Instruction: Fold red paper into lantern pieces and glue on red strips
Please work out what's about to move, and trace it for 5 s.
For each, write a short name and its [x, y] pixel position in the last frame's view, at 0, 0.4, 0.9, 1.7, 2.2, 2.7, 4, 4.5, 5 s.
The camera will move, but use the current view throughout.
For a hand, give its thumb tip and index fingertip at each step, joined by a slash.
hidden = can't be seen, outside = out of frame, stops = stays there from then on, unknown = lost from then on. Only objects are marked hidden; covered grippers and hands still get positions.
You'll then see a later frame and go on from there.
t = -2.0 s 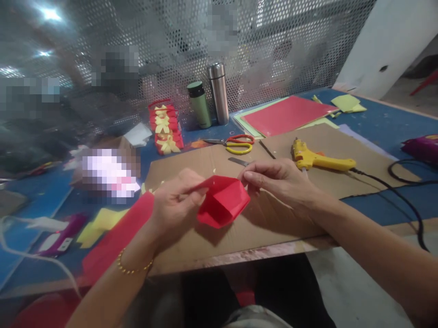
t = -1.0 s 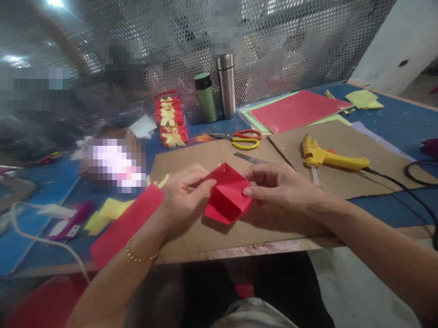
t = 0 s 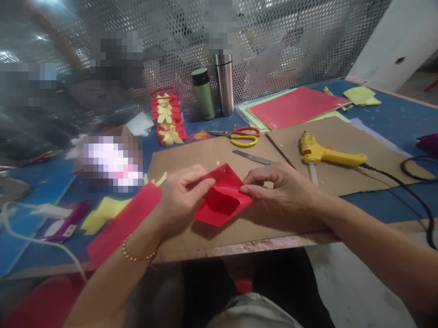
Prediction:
folded red paper piece: [223, 196] [223, 195] [224, 200] [227, 203] [231, 215] [231, 214] [223, 217] [226, 208] [225, 210]
left hand: [214, 178]/[212, 193] [209, 178]/[215, 187] [212, 181]/[215, 191] [216, 184]/[214, 197] [222, 193]/[217, 207] [226, 195]/[219, 209] [227, 207]/[222, 214] [218, 202]/[222, 194] [218, 201]/[216, 203]
right hand: [237, 188]/[249, 200] [243, 184]/[256, 200] [250, 193]/[257, 203] [247, 193]/[255, 203] [245, 202]/[260, 209] unknown

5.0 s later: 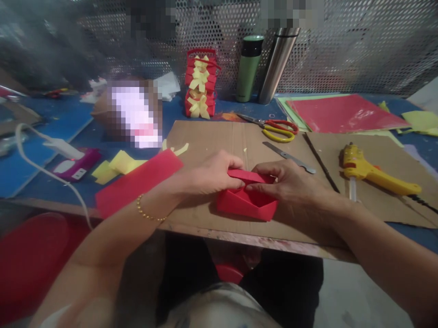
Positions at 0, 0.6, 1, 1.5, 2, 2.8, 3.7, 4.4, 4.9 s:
folded red paper piece: [247, 197] [252, 198] [260, 190] [265, 178] [263, 184] [265, 179] [262, 171] [255, 189] [250, 188]
left hand: [243, 185]/[240, 187] [239, 188]/[250, 178] [231, 188]/[219, 197] [229, 185]/[227, 193] [234, 195]/[240, 198] [223, 193]/[207, 195] [259, 194]/[252, 178] [247, 186]/[250, 130] [242, 183]/[250, 142]
right hand: [243, 185]/[256, 192] [247, 186]/[255, 195] [265, 177]/[268, 189] [273, 167]/[270, 170] [270, 169]/[266, 175] [272, 168]/[271, 175] [271, 161]/[276, 173] [256, 180]/[269, 189] [247, 177]/[250, 187]

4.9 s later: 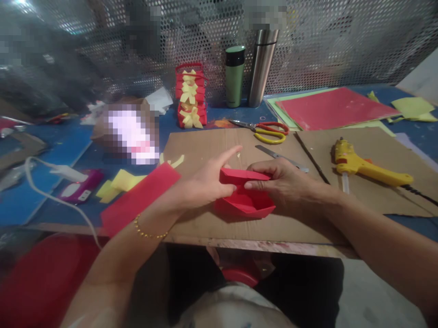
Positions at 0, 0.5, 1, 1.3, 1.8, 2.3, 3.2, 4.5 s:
folded red paper piece: [245, 195] [244, 196] [244, 197] [243, 198] [243, 198] [245, 198] [239, 188] [235, 166]
left hand: [236, 191]/[241, 149] [234, 192]/[243, 155] [234, 193]/[247, 165] [241, 194]/[251, 176] [241, 194]/[252, 173] [237, 191]/[233, 190] [238, 181]/[236, 179] [236, 162]/[233, 160]
right hand: [240, 185]/[245, 193] [248, 189]/[253, 194] [247, 191]/[250, 195] [245, 192]/[244, 196] [245, 194]/[247, 196] [248, 192]/[258, 194] [242, 178]/[251, 184] unknown

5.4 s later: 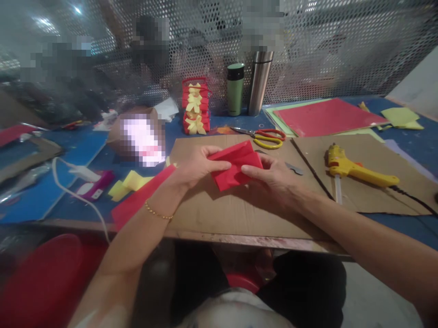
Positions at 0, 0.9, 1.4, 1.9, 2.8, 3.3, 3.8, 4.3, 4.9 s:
folded red paper piece: [235, 166] [241, 156] [237, 155] [236, 159] [242, 176] [243, 166] stops
left hand: [234, 165]/[233, 160] [238, 159]/[233, 153] [235, 158]/[230, 152] [234, 160]/[230, 156] [239, 175]/[236, 160] [242, 165]/[242, 157] [234, 161]/[236, 154] [228, 162]/[236, 156] [226, 161]/[230, 156]
right hand: [239, 169]/[237, 165] [228, 183]/[232, 188] [238, 168]/[243, 175] [246, 160]/[253, 168] [243, 171]/[239, 168] [245, 161]/[244, 159] [247, 161]/[246, 154] [251, 164]/[248, 157] [253, 164]/[249, 157]

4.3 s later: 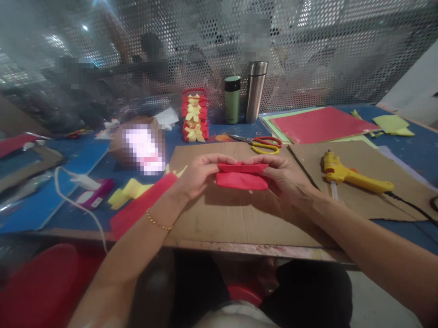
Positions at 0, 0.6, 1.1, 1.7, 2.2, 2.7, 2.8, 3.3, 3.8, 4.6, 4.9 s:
folded red paper piece: [242, 177] [240, 176] [238, 177] [238, 178] [238, 174] [238, 180] [237, 185] [236, 188] [239, 195] stops
left hand: [226, 170]/[234, 164] [224, 168]/[228, 164] [225, 170]/[231, 161] [224, 166]/[227, 168] [231, 169]/[230, 161] [234, 173]/[237, 171] [236, 174]/[237, 181] [235, 177]/[234, 188] [239, 180]/[232, 191] [240, 179]/[233, 191] [241, 175]/[232, 189]
right hand: [248, 172]/[246, 164] [250, 172]/[247, 165] [245, 169]/[240, 164] [253, 178]/[238, 173] [246, 163]/[245, 169] [243, 169]/[250, 178] [242, 172]/[249, 183] [240, 176]/[245, 187] [241, 178]/[254, 190] [242, 174]/[251, 186] [240, 176]/[248, 185]

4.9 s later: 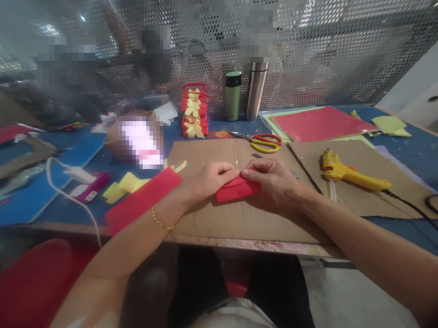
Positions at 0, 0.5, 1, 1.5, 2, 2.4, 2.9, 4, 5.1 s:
folded red paper piece: [238, 189] [240, 177] [239, 182] [238, 187] [239, 181] [241, 176] [241, 176] [238, 183] [240, 189]
left hand: [240, 171]/[230, 184] [233, 165]/[224, 178] [238, 169]/[229, 181] [238, 172]/[228, 182] [234, 169]/[226, 180] [233, 164]/[225, 175] [231, 162]/[222, 174] [243, 182]/[229, 185] [240, 179]/[238, 189]
right hand: [239, 172]/[246, 180] [243, 164]/[251, 174] [242, 169]/[249, 179] [239, 172]/[248, 183] [242, 169]/[252, 179] [245, 164]/[253, 174] [245, 164]/[253, 173] [240, 171]/[248, 181] [239, 174]/[250, 188]

